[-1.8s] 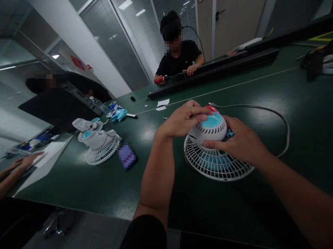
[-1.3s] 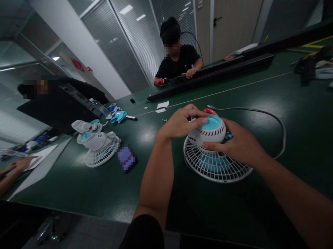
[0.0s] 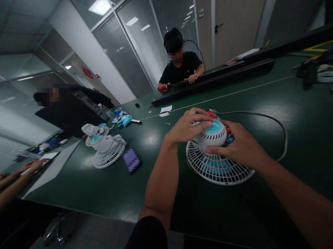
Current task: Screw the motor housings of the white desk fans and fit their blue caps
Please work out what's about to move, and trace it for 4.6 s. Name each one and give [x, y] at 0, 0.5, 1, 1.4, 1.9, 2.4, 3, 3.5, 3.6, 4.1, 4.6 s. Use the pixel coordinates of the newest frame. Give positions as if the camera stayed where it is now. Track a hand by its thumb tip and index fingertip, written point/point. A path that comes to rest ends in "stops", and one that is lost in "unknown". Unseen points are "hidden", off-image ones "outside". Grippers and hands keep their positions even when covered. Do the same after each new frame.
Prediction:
white desk fan: [219, 153] [220, 166] [220, 166] [212, 155] [266, 129] [283, 125] [324, 115] stops
round blue cap: [213, 127] [211, 124] [211, 124] [211, 123] [279, 94] [311, 85] outside stops
red and black screwdriver: [214, 117] [204, 130] [179, 140] [183, 139] [189, 142] [190, 142] [186, 136] [188, 143] [186, 140] [190, 144] [190, 146]
left hand: [212, 123]/[215, 123] [207, 139]/[206, 139] [182, 135]/[185, 144] [185, 138]/[187, 142] [191, 140]/[195, 145] [192, 140]/[195, 145] [190, 137]/[190, 141] [188, 135]/[187, 130] [187, 134]/[193, 138] [181, 133]/[196, 143] [182, 133]/[197, 145]
right hand: [205, 148]/[217, 121] [222, 148]/[212, 128] [225, 143]/[224, 137] [204, 148]/[223, 123] [259, 121]/[283, 103] unknown

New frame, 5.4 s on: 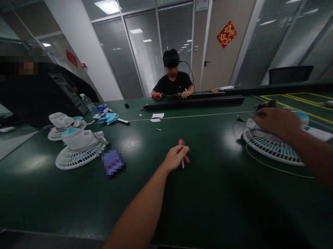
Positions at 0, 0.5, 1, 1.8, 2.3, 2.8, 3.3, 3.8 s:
white desk fan: [278, 142] [278, 142] [278, 142] [278, 142] [278, 142] [259, 134] [210, 142] [210, 145]
round blue cap: [301, 116] hidden hidden [200, 166] [188, 178] stops
red and black screwdriver: [182, 147] [182, 147] [181, 146] [181, 146] [181, 146] [181, 146] [175, 142] [163, 139]
left hand: [188, 146]/[189, 151] [189, 147]/[190, 150] [188, 147]/[190, 149] [187, 146]/[189, 149] [187, 148]/[189, 150] [188, 148]/[190, 150] [183, 145]/[183, 144] [170, 139]/[171, 140]

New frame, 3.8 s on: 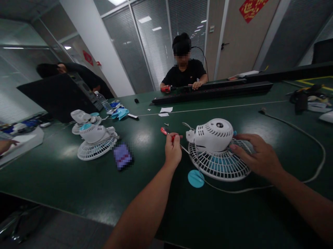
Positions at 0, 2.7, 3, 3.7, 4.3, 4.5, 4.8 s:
white desk fan: [219, 149] [219, 144] [218, 142] [218, 139] [214, 139] [212, 139] [211, 139]
red and black screwdriver: [169, 136] hidden [229, 71] [225, 72] [222, 71] [232, 72] [228, 72]
left hand: [177, 135]/[178, 136] [228, 149]/[210, 123] [228, 150]/[210, 122] [232, 151]/[212, 122] stops

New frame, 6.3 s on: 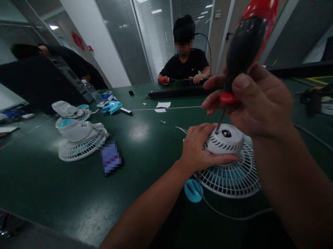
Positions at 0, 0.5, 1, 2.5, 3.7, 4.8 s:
red and black screwdriver: [243, 55] [236, 57] [251, 51] [238, 58] [242, 55] [245, 55]
right hand: [234, 80]/[228, 75] [245, 68]/[210, 79] [223, 89]/[234, 78] [245, 67]/[217, 76] [230, 84]/[233, 80] [247, 68]/[220, 70]

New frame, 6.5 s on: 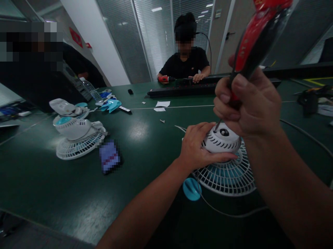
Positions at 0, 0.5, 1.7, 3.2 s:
red and black screwdriver: [254, 50] [245, 54] [252, 52] [258, 50]
right hand: [237, 78]/[231, 71] [248, 72]/[228, 75] [256, 64]/[225, 69] [235, 91]/[235, 81]

